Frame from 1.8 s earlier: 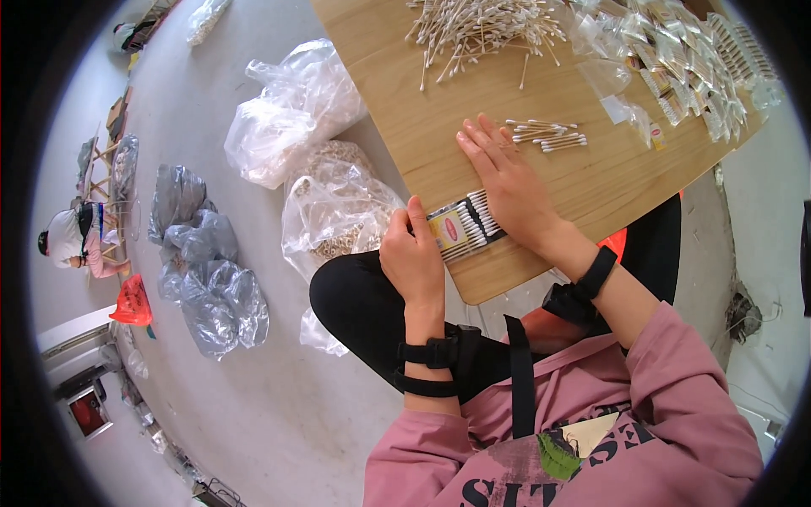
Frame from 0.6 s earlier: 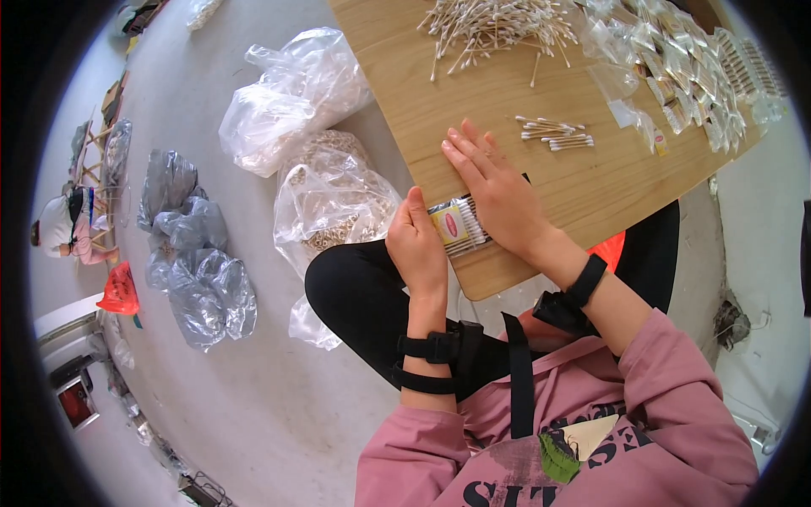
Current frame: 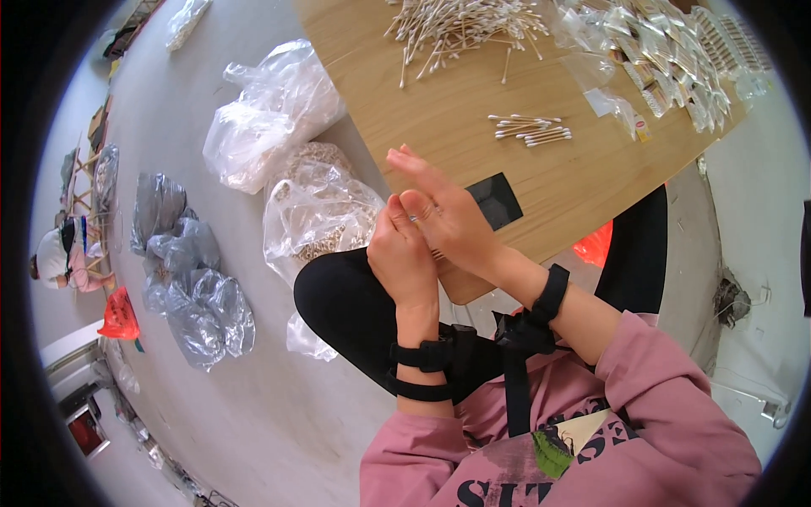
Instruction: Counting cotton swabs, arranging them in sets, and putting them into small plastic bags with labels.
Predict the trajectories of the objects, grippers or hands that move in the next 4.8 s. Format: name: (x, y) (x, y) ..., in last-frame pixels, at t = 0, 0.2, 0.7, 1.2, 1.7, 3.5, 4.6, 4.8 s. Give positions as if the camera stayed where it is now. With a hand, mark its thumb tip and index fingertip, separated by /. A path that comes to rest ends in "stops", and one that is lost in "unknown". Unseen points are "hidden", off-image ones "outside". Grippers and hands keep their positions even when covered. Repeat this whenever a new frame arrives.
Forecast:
aligned row of cotton swabs: (436, 251) (439, 229) hidden hidden hidden hidden hidden hidden
small bunch of cotton swabs: (531, 129) (531, 129) (519, 147) (518, 159) (525, 162) (574, 171) stops
single cotton swab: hidden hidden hidden hidden (418, 86) (486, 153) (556, 147) (554, 147)
left hand: (397, 195)/(405, 207) (373, 208)/(381, 217) (491, 192)/(474, 147) (464, 130)/(441, 93) (413, 103)/(402, 104) (461, 155)/(457, 147) (555, 135)/(542, 132) (550, 135)/(540, 132)
right hand: (403, 200)/(388, 163) (490, 150)/(490, 106) (532, 165)/(521, 129) (526, 180)/(514, 157) (517, 180)/(505, 162) (515, 186)/(512, 167) (561, 169)/(558, 159) (559, 170)/(559, 162)

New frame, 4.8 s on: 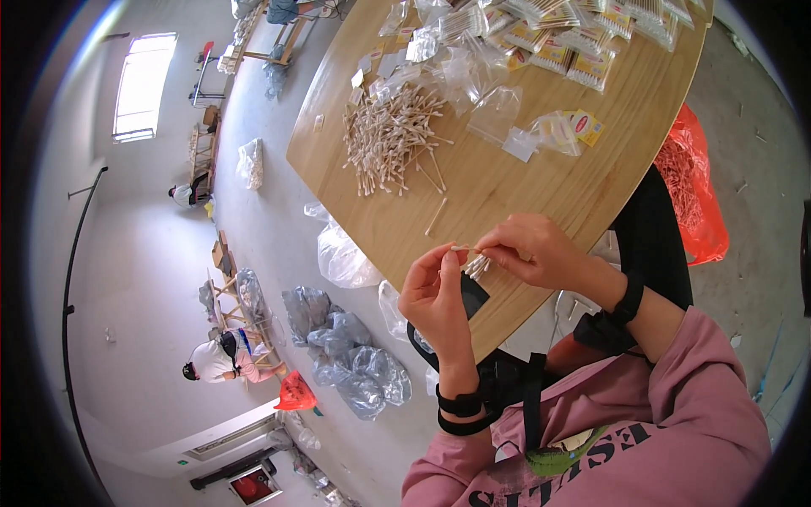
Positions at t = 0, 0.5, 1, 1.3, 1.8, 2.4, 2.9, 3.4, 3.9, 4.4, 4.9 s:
left hand: (447, 251)/(450, 244) (447, 251)/(450, 248) (446, 257)/(451, 259) (443, 251)/(447, 255) (458, 256)/(461, 257) (508, 301)/(511, 298) (443, 256)/(443, 253) (452, 258)/(452, 253) (451, 259)/(452, 262) (447, 264)/(450, 264) (477, 296)/(481, 297)
right hand: (486, 257)/(484, 251) (486, 258)/(483, 251) (490, 263)/(483, 255) (493, 261)/(484, 249) (488, 255)/(485, 247) (492, 250)/(488, 258) (484, 263)/(478, 261) (489, 263)/(485, 264) (489, 268)/(482, 260) (486, 267)/(479, 276) (491, 248)/(486, 262)

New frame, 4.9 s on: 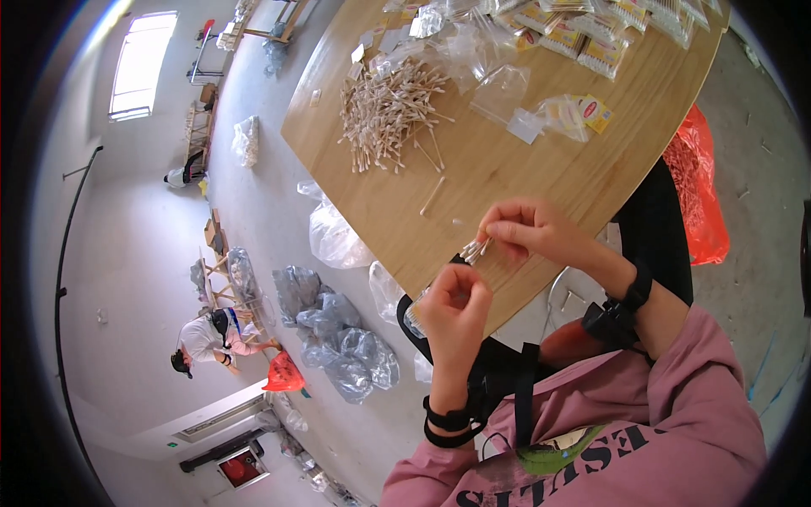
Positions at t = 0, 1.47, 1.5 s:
left hand: (473, 280)/(477, 281) (492, 242)/(496, 238) (490, 242)/(493, 238)
right hand: (490, 230)/(483, 244) (553, 171)/(550, 180) (551, 172)/(548, 181)

